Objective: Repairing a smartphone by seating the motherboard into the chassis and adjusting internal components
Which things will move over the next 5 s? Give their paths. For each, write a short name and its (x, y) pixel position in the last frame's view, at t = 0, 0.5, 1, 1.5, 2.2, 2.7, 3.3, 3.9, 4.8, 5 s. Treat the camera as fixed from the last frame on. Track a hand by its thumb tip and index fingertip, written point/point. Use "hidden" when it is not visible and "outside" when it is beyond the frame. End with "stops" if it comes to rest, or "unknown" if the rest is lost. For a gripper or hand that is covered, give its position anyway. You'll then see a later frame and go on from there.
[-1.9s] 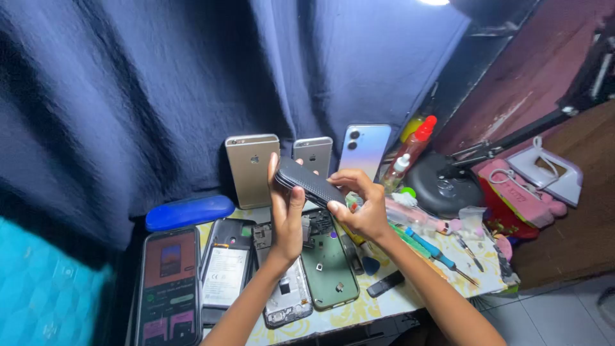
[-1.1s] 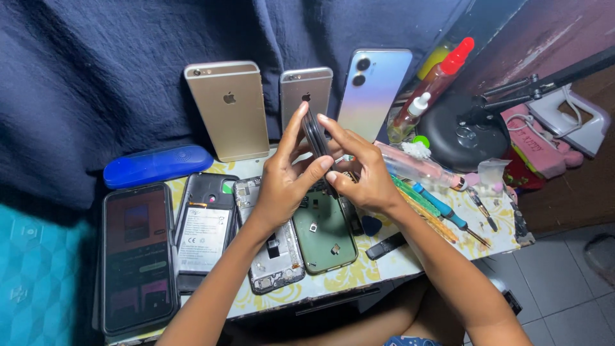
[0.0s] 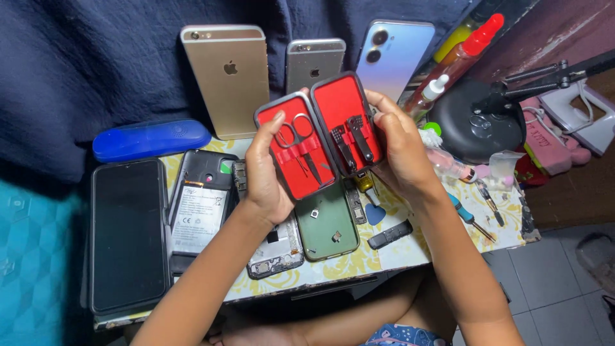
black manicure case with red lining: (322, 136) (341, 176) (345, 180) (329, 152) (317, 148) (309, 150) (122, 120) (156, 107) (151, 126) (153, 129)
small black scissors: (301, 147) (318, 170) (345, 133) (429, 106) hidden hidden hidden hidden hidden hidden
left hand: (283, 103)/(306, 99) (296, 124)/(343, 130) (314, 125)/(354, 145) (265, 108)/(317, 110) (288, 117)/(312, 111) (319, 136)/(280, 117) (128, 103)/(117, 106) (127, 97)/(92, 95) (99, 121)/(92, 120) (104, 126)/(94, 115)
right hand: (374, 126)/(355, 94) (326, 151)/(322, 136) (368, 110)/(367, 104) (435, 96)/(425, 93) (335, 143)/(330, 126) (331, 143)/(326, 123) (346, 134)/(338, 125) (344, 132)/(337, 124) (337, 137)/(329, 130) (359, 144)/(340, 109)

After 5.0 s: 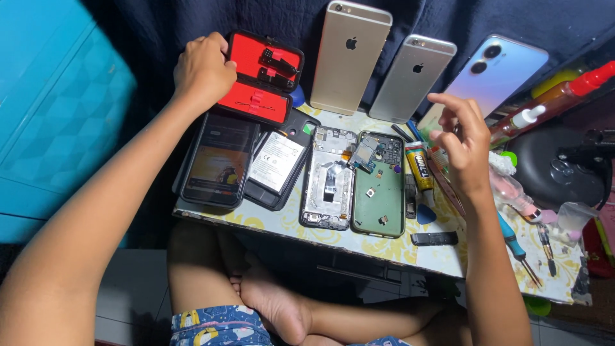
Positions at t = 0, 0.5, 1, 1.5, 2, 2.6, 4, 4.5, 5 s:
small black scissors: hidden hidden (444, 126) (444, 121) (443, 112) (419, 103) (420, 122) (409, 133) (409, 135)
small camera module with flex connector: (383, 220) (383, 220) (383, 220) (382, 224) hidden hidden (391, 109) stops
left hand: (230, 64)/(226, 53) (357, 125)/(361, 130) (381, 171)/(380, 174) (383, 227)/(395, 222) (411, 140)/(411, 143) (389, 109)/(389, 110) (387, 105)/(397, 99) (389, 107)/(389, 99) (391, 110)/(390, 104)
right hand: (437, 136)/(430, 101) (439, 120)/(429, 103) (451, 106)/(450, 98) (454, 109)/(458, 113) (468, 113)/(466, 117) (413, 127)/(415, 122) (428, 144)/(417, 161) (408, 151)/(412, 159) (408, 152)/(411, 161)

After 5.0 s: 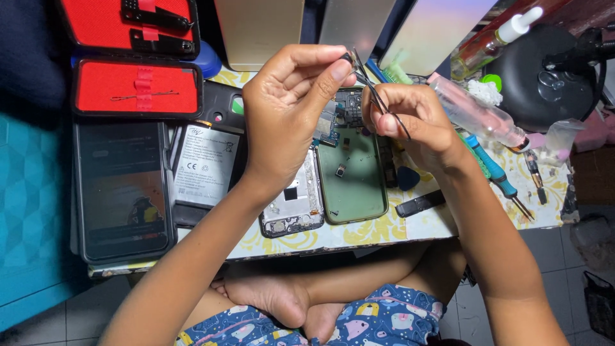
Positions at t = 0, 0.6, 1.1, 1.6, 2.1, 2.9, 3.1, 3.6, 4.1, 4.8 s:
small black scissors: (377, 96) (375, 95) (375, 95) (372, 96) (373, 98) (370, 100) (376, 101) (428, 54) (418, 66) (422, 65)
small camera module with flex connector: (347, 58) (348, 60) (347, 61) (345, 62) (344, 61) (343, 58) (351, 63) (370, 82) (377, 94) (377, 95)
left hand: (345, 67)/(341, 56) (346, 71)/(339, 57) (341, 67)/(339, 57) (341, 68)/(338, 58) (339, 68)/(338, 57) (339, 65)/(336, 55) (346, 71)/(345, 61) (363, 88)/(362, 77) (376, 103)/(367, 83) (369, 98)/(370, 87)
right hand: (381, 125)/(385, 130) (384, 124)/(390, 130) (384, 124)/(393, 129) (376, 126)/(395, 133) (375, 126)/(404, 133) (370, 129)/(392, 146) (384, 133)/(393, 143) (397, 88)/(383, 79) (384, 92)/(388, 94) (391, 93)/(389, 91)

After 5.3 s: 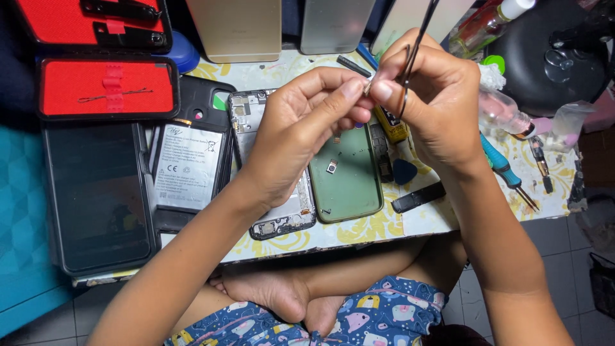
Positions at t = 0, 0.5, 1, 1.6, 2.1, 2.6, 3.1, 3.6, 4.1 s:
small black scissors: (414, 53) (401, 47) (365, 96) (358, 91) (355, 90) (352, 91) (350, 87) (399, 39) (407, 55)
small camera module with flex connector: (367, 86) (338, 56) (327, 48) (326, 49) (324, 49) (322, 49) (321, 50) (321, 44) (298, 45)
left hand: (356, 89)/(366, 87) (339, 75)/(337, 71) (329, 66)/(330, 66) (330, 67)/(329, 65) (328, 66)/(323, 65) (327, 67)/(320, 67) (328, 66)/(319, 66) (325, 61)/(327, 58) (303, 52)/(310, 59)
right hand: (373, 84)/(382, 87) (360, 90)/(366, 86) (360, 128)/(380, 128) (347, 132)/(399, 123) (353, 125)/(397, 124) (330, 127)/(391, 126) (331, 122)/(389, 128) (369, 56)/(376, 76) (413, 74)/(418, 80)

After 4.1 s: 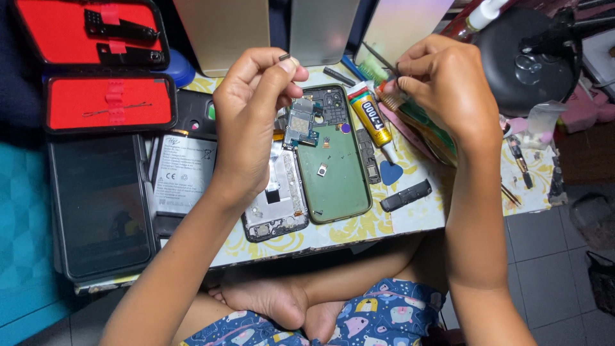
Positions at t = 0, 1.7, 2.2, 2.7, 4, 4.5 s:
small black scissors: (387, 64) hidden (338, 84) stops
small camera module with flex connector: (284, 59) (334, 170) stops
blue phone motherboard: (302, 122) (302, 115) (277, 93) (279, 90) (291, 76) (293, 67)
tiny copper and black phone part: (326, 143) (326, 143) (326, 143) (326, 143) (326, 143) (348, 95)
left hand: (289, 64)/(295, 70) (313, 130)/(290, 98) (305, 97)/(294, 84) (299, 84)/(290, 75) (291, 70)/(271, 51) (287, 72)/(277, 44)
right hand: (394, 81)/(398, 87) (353, 117)/(327, 125) unknown

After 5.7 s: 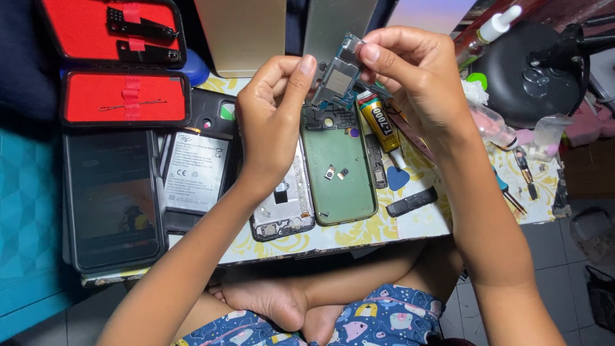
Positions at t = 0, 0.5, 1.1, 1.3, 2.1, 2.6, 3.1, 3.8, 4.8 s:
blue phone motherboard: (340, 75) (337, 61) (347, 62) (346, 62) (342, 61) (339, 66) (345, 57) (297, 47) (323, 85)
left hand: (308, 62)/(315, 79) (317, 67)/(305, 36) (312, 70)/(310, 26) (311, 72)/(309, 31) (329, 78)/(300, 43) (326, 83)/(294, 51) (305, 68)/(280, 39) (293, 56)/(256, 50) (341, 97)/(338, 70)
right hand: (363, 53)/(361, 48) (362, 63)/(366, 68) (364, 57)/(366, 52) (364, 54)/(365, 49) (362, 54)/(365, 50) (357, 61)/(361, 55) (363, 49)/(366, 48) (350, 106)/(349, 89) (347, 92)/(338, 78)

